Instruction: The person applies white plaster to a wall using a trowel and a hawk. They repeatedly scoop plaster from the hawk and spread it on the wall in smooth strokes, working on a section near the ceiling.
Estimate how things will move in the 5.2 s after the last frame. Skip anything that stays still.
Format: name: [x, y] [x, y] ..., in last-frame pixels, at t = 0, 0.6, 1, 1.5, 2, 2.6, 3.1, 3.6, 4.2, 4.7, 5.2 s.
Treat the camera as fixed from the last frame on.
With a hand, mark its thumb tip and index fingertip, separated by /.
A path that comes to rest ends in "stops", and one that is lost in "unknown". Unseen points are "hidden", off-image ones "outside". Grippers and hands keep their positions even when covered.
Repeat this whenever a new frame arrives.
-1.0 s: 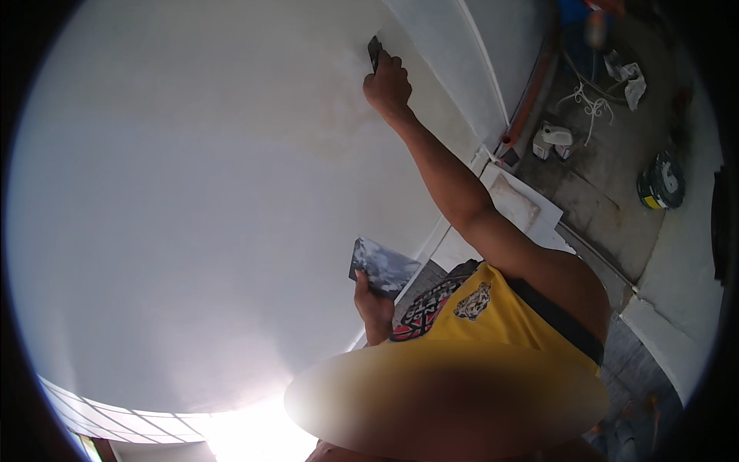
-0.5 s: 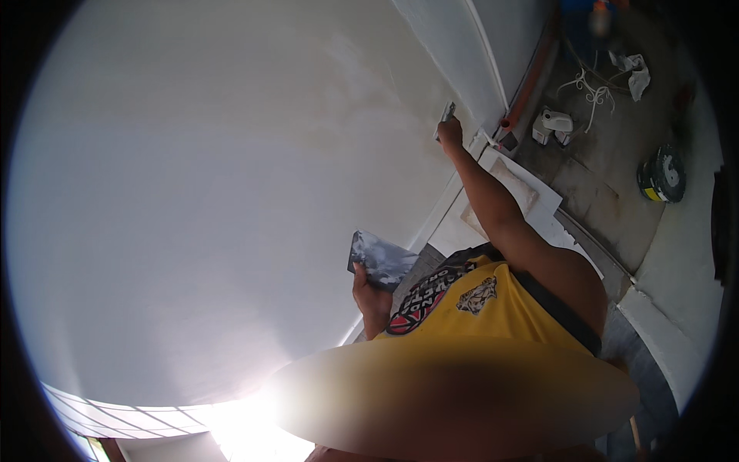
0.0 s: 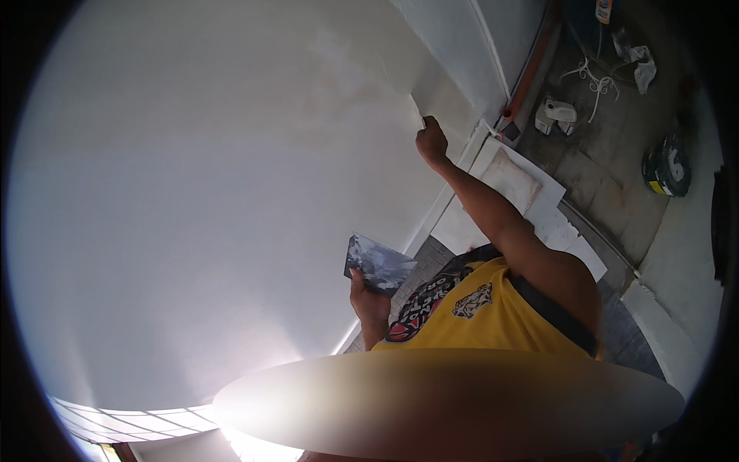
small dark-handled plastering trowel: [419, 113] [453, 107] [420, 112] [454, 88] [441, 114] [452, 75] [441, 62] [452, 98] [407, 119] [431, 83] [424, 101]
right hand: [425, 121]/[427, 109] [448, 107]/[446, 103] [419, 127]/[419, 108] [455, 101]/[455, 86] [440, 127]/[440, 111] [449, 89]/[449, 73] [442, 81]/[441, 64] [448, 109]/[449, 94] [412, 132]/[412, 114] [434, 97]/[434, 79] [411, 111]/[418, 106]

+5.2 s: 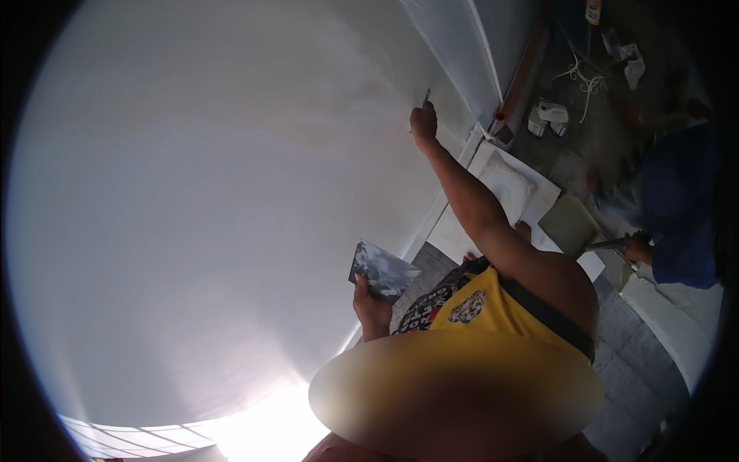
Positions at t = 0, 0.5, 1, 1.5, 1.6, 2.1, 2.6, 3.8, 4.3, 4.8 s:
wide plaster-smeared metal blade (hawk): [382, 271] [373, 232] [385, 225] [373, 246] [357, 257] [391, 274] [481, 251] [451, 224] stops
small dark-handled plastering trowel: [426, 99] [361, 220] [418, 200] [405, 229] [420, 219] [508, 216] [506, 210] [497, 192] [504, 197] [498, 199]
left hand: [357, 274]/[370, 261] [347, 228]/[360, 213] [381, 258]/[375, 231] [355, 242]/[366, 226] [336, 262]/[342, 244] [373, 277]/[382, 260] [468, 252]/[478, 247] [432, 228]/[434, 219] stops
right hand: [413, 109]/[419, 105] [378, 210]/[340, 210] [422, 194]/[405, 192] [430, 231]/[397, 230] [434, 220]/[415, 212] [504, 220]/[511, 220] [510, 214]/[502, 211] [505, 195]/[502, 197] stops

